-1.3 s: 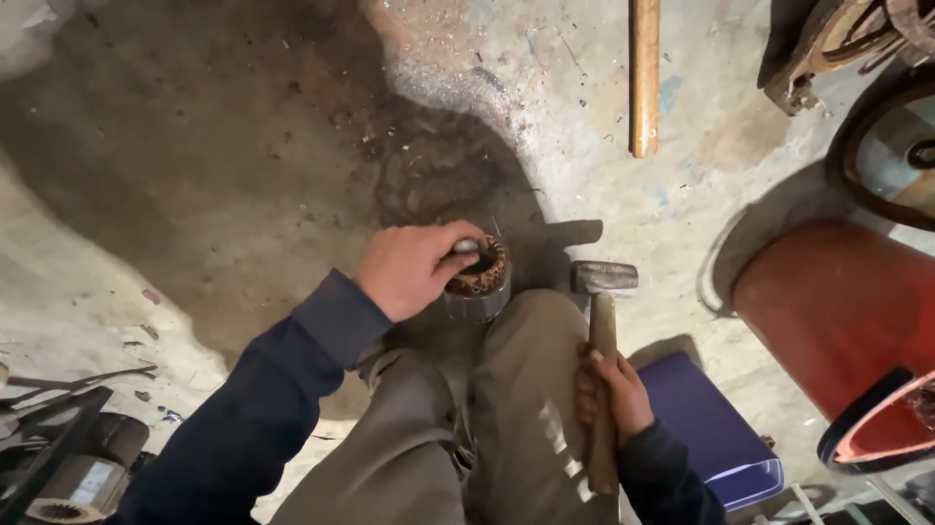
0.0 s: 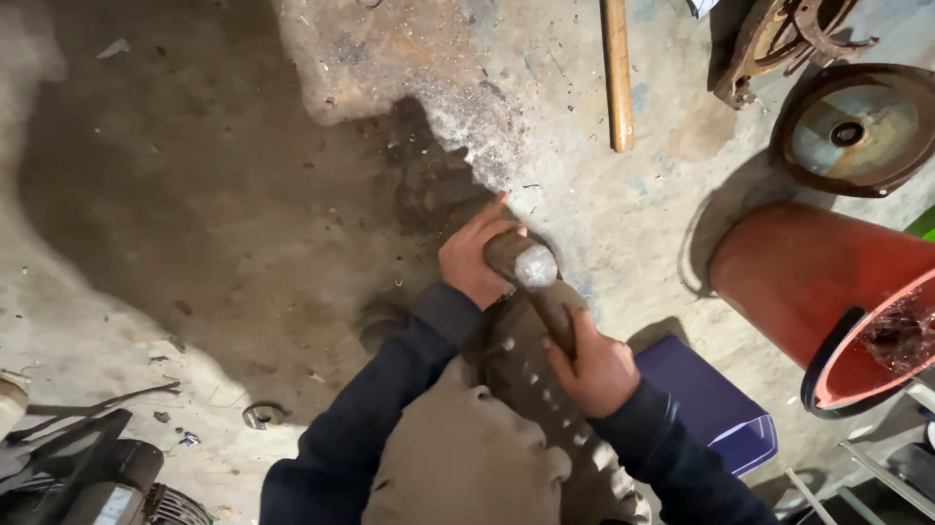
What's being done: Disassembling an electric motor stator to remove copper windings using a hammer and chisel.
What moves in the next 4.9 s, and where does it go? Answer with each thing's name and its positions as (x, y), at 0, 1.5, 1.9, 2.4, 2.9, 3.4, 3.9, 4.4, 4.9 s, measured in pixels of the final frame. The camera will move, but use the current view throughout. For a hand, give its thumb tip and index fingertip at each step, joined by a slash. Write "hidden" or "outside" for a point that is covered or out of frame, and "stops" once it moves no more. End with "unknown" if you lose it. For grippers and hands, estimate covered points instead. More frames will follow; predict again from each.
short-handled sledge hammer: (542, 296) (647, 353) (872, 412) (670, 355) (703, 249) (612, 246) (610, 238) stops
steel chisel: hidden (513, 252) (527, 251) (530, 251) (492, 254) (333, 338) (386, 288) (438, 239) (424, 233)
motor stator with copper windings: (512, 267) (512, 267) (512, 267) (512, 267) (512, 267) (512, 267) (516, 261) (476, 224) (468, 217)
left hand: (525, 246)/(516, 228) (518, 239)/(518, 235) (532, 247)/(528, 246) (535, 242)/(529, 244) (528, 247)/(532, 251) (366, 339)/(358, 336) (495, 297)/(475, 241) (469, 261)/(440, 203) (459, 257)/(435, 198)
right hand: (548, 342)/(564, 308) (622, 365)/(625, 349) (602, 343)/(620, 313) (599, 335)/(618, 315) (663, 307)/(666, 296) (613, 277)/(610, 273) (513, 325)/(541, 240) (475, 288)/(503, 201) (471, 279)/(501, 191)

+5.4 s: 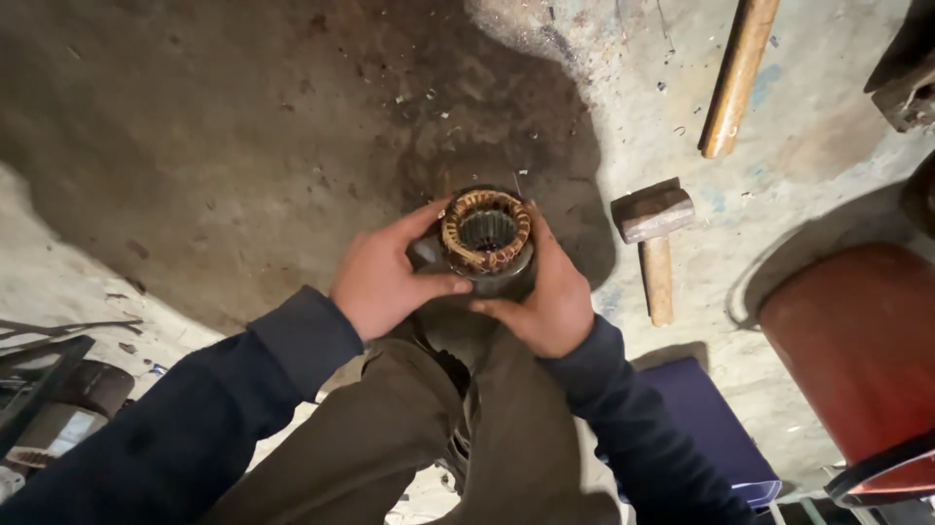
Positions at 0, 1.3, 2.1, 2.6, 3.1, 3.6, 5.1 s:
short-handled sledge hammer: (654, 246) (654, 246) (667, 249) (702, 318) (702, 318) (664, 272) outside
steel chisel: (424, 251) (491, 249) (505, 267) (495, 267) (508, 287) (526, 298) (536, 252)
motor stator with copper windings: (486, 242) (512, 261) (531, 301) (529, 283) (534, 284) hidden hidden
left hand: (464, 289)/(446, 199) (517, 263)/(520, 245) (532, 258)/(523, 242) (519, 249)/(511, 243) (522, 259)/(522, 240) (540, 272)/(520, 249) (545, 254)/(525, 228)
right hand: (478, 303)/(537, 202) (493, 310)/(553, 201) (642, 266)/(687, 245) (484, 323)/(549, 225) (491, 303)/(536, 238) (646, 260)/(679, 231) (729, 383)/(718, 360)

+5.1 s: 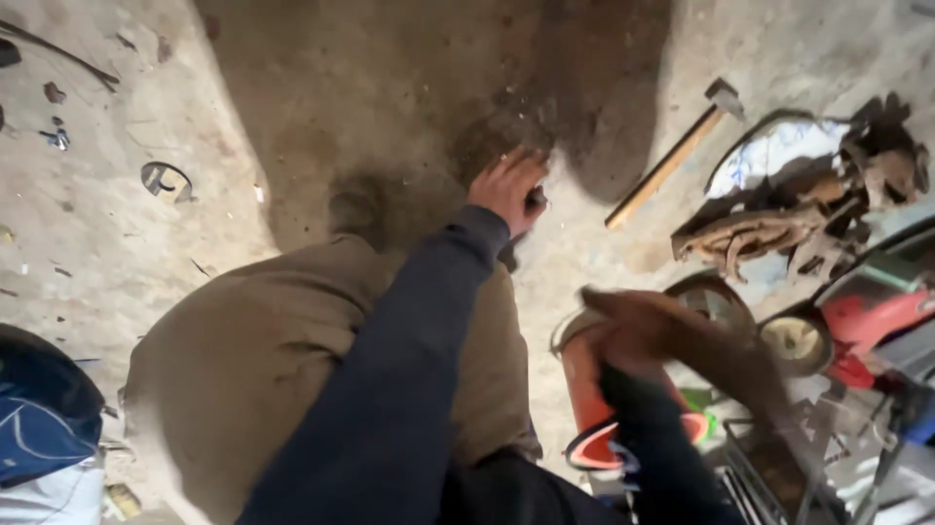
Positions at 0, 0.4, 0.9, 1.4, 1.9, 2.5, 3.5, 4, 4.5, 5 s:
short-handled sledge hammer: (723, 357) (774, 367) (567, 271) (548, 269) (560, 273) stops
steel chisel: (535, 197) (535, 196) (520, 190) (512, 61) (414, 125) (426, 215) (436, 173) (528, 131) (536, 167) (516, 165)
motor stator with copper windings: hidden hidden hidden (505, 183) (505, 183) (507, 174) (527, 174) (527, 178) (524, 188) (522, 185)
left hand: (536, 203)/(543, 175) (538, 207)/(543, 182) (538, 194)/(536, 176) (552, 70)/(546, 70) (436, 122)/(428, 134) (446, 207)/(441, 201) (458, 165)/(456, 166) (549, 139)/(544, 140) (534, 176)/(549, 166) (531, 171)/(533, 163)
right hand: (618, 300)/(614, 290) (664, 319)/(649, 327) (546, 286)/(553, 285) (534, 278)/(538, 278) (545, 272)/(576, 263) (500, 192)/(540, 161) (527, 194)/(549, 163) (518, 193)/(543, 163) (508, 191)/(539, 159) (532, 207)/(549, 174)

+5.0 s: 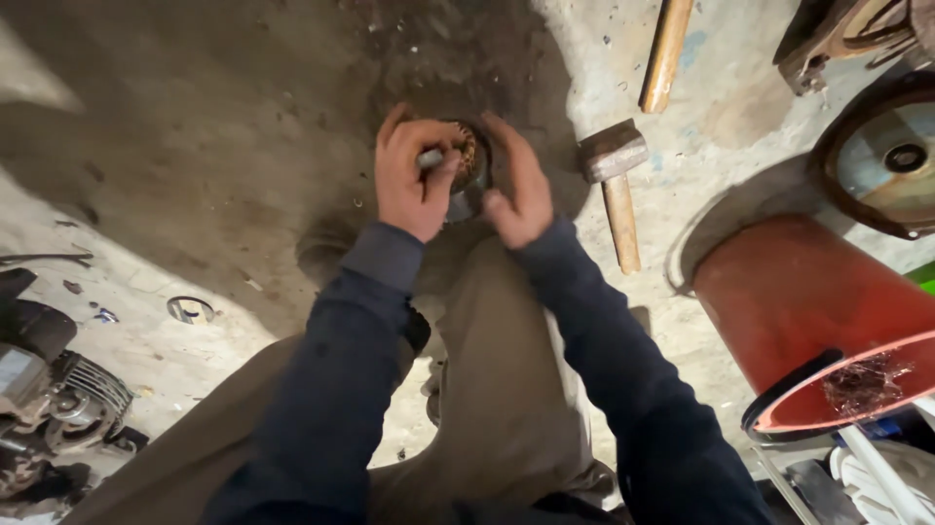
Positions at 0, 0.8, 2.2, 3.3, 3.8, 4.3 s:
short-handled sledge hammer: (617, 188) (612, 198) (541, 208) (543, 223) (619, 219) (601, 195)
steel chisel: (431, 159) (432, 166) (477, 185) (484, 191) (328, 145) (425, 222)
motor stator with copper windings: (463, 169) (477, 227) stops
left hand: (456, 151)/(453, 139) (445, 149)/(437, 136) (496, 187)/(451, 146) (498, 199)/(478, 162) (359, 135)/(367, 150) (441, 214)/(434, 214)
right hand: (488, 192)/(499, 121) (597, 227)/(622, 197) (566, 262)/(566, 182) (561, 278)/(564, 208) (599, 256)/(626, 209) (500, 268)/(537, 194)

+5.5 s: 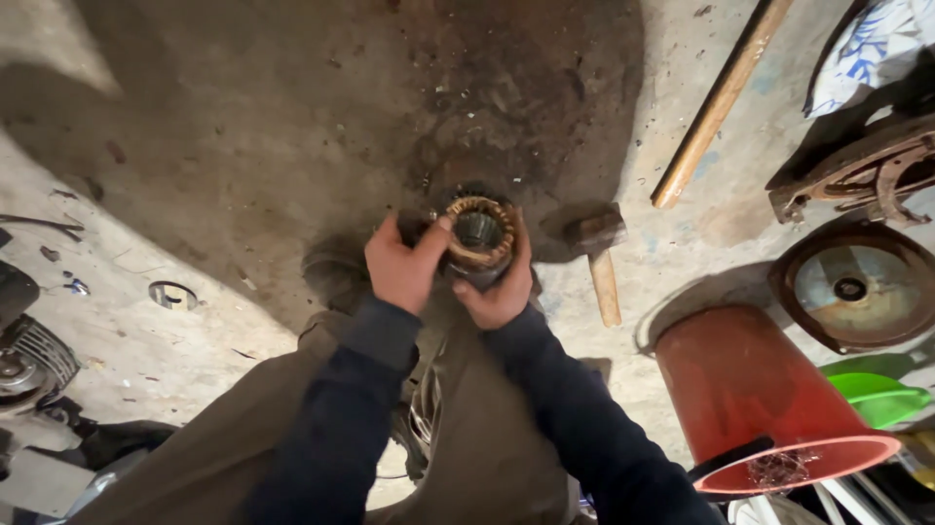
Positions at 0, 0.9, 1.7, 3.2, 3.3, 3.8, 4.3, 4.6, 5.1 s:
steel chisel: (413, 229) (410, 212) (479, 194) (432, 171) (423, 166) (383, 138) (429, 162) (461, 185) (463, 192)
motor stator with copper windings: (479, 239) (474, 222) (480, 220) (473, 206) (473, 206) (466, 201) (465, 209) (462, 225) (465, 223)
left hand: (444, 224)/(434, 219) (427, 212)/(419, 200) (489, 197)/(497, 176) (452, 169)/(455, 170) (446, 165)/(450, 166) (406, 131)/(413, 139) (454, 159)/(460, 156) (478, 188)/(490, 172) (484, 203)/(487, 179)
right hand: (454, 282)/(522, 210) (461, 264)/(517, 188) (476, 263)/(513, 192) (532, 241)/(544, 209) (516, 249)/(544, 201) (433, 248)/(495, 171) (427, 245)/(504, 172) (430, 252)/(500, 172) (429, 254)/(506, 174)

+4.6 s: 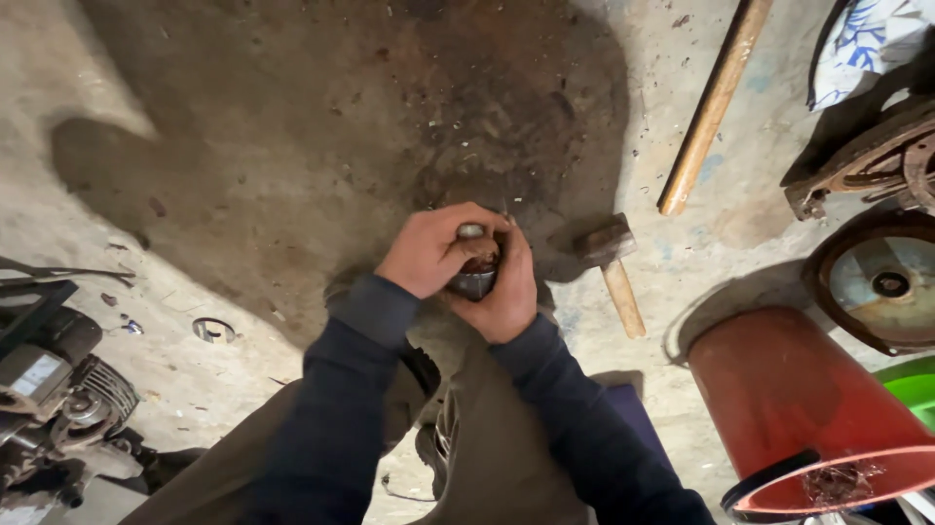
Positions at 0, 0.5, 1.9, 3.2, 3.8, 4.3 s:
short-handled sledge hammer: (614, 273) (614, 273) (617, 331) (585, 275) (599, 332) (684, 303)
steel chisel: (469, 232) (472, 237) (496, 250) (513, 246) (532, 262) (536, 280)
left hand: (485, 235)/(496, 218) (492, 246)/(495, 224) (511, 249)/(493, 241) (539, 261)/(512, 233) (539, 258)/(517, 230) (540, 261)/(520, 244)
right hand: (447, 291)/(511, 213) (446, 292)/(517, 214) (613, 374)/(643, 324) (588, 336)/(613, 332) (599, 375)/(613, 355) (682, 352)/(692, 322)

